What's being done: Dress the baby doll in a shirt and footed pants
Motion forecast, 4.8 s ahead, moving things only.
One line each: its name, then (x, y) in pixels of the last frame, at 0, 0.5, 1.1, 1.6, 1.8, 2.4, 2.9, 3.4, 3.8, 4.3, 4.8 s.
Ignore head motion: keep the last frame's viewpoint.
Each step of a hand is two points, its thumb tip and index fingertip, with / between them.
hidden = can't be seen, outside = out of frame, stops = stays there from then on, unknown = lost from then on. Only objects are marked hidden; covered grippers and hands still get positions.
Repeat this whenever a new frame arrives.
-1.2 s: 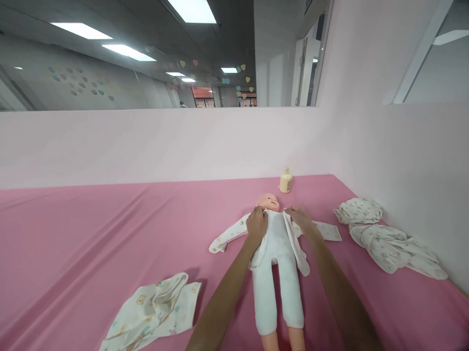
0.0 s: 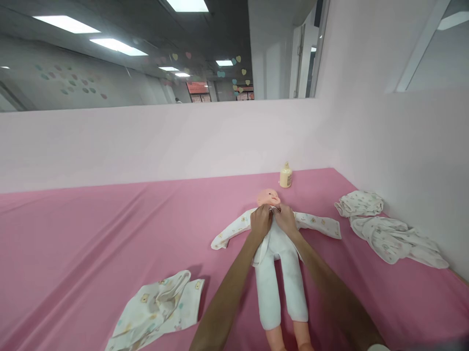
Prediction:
left hand: (269, 211)/(270, 211) (269, 213)/(273, 213) (269, 212)/(271, 212) (270, 211)/(272, 213) (269, 211)/(270, 214) (266, 209)/(264, 216) (264, 210)/(266, 216) (265, 211)/(264, 212) (264, 210)/(265, 212) (266, 218)/(263, 220) (261, 219)/(262, 220)
right hand: (276, 209)/(273, 213) (277, 206)/(275, 212) (274, 209)/(269, 209) (273, 209)/(267, 211) (272, 209)/(266, 212) (271, 213)/(266, 213) (271, 216)/(266, 216) (272, 214)/(271, 215) (272, 214)/(270, 214) (276, 219)/(275, 217) (282, 216)/(284, 218)

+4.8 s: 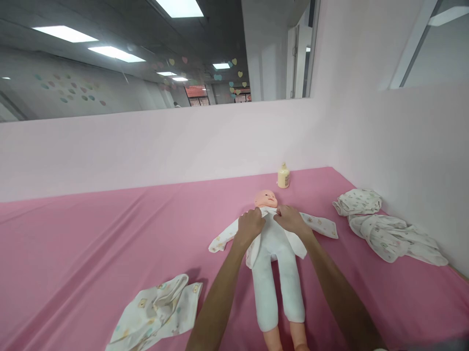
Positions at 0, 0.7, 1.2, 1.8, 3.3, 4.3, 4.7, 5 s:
left hand: (258, 221)/(259, 222) (261, 214)/(262, 214) (266, 214)/(265, 214) (269, 215)/(266, 214) (266, 217)/(268, 219) (267, 220)/(265, 220) (269, 217)/(262, 218) (266, 215)/(261, 217)
right hand: (279, 217)/(281, 219) (281, 213)/(281, 219) (275, 211)/(278, 215) (276, 214)/(275, 218) (272, 213)/(275, 222) stops

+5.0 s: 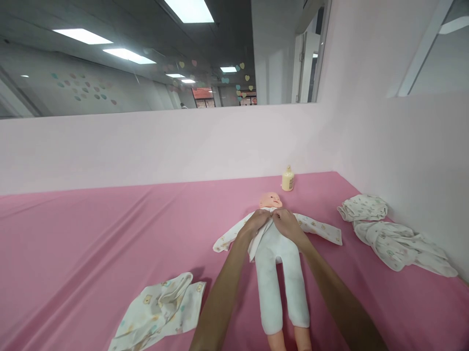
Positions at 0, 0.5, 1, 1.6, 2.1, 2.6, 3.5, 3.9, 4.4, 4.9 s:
left hand: (272, 217)/(266, 218) (273, 215)/(266, 219) (274, 213)/(267, 219) (274, 212)/(273, 216) (267, 233)/(261, 237) (271, 231)/(274, 231) (277, 240)/(280, 239) (274, 242)/(279, 242) stops
right hand: (277, 215)/(277, 223) (278, 216)/(279, 223) (276, 215)/(268, 216) (277, 216)/(269, 214) (284, 231)/(286, 234) (288, 231)/(286, 235) (287, 237)/(280, 236) (284, 243)/(276, 236) (283, 249)/(275, 237) (283, 247)/(274, 239)

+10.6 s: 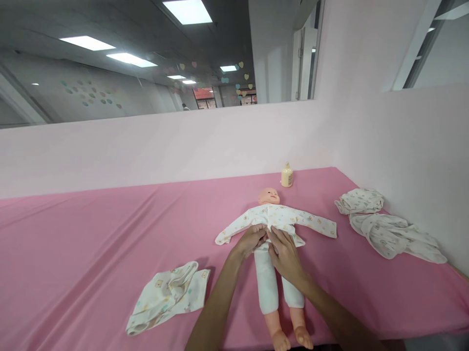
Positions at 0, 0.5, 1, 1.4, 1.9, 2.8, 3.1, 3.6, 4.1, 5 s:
left hand: (271, 228)/(266, 237) (270, 227)/(268, 233) (272, 228)/(270, 228) (272, 227)/(269, 235) stops

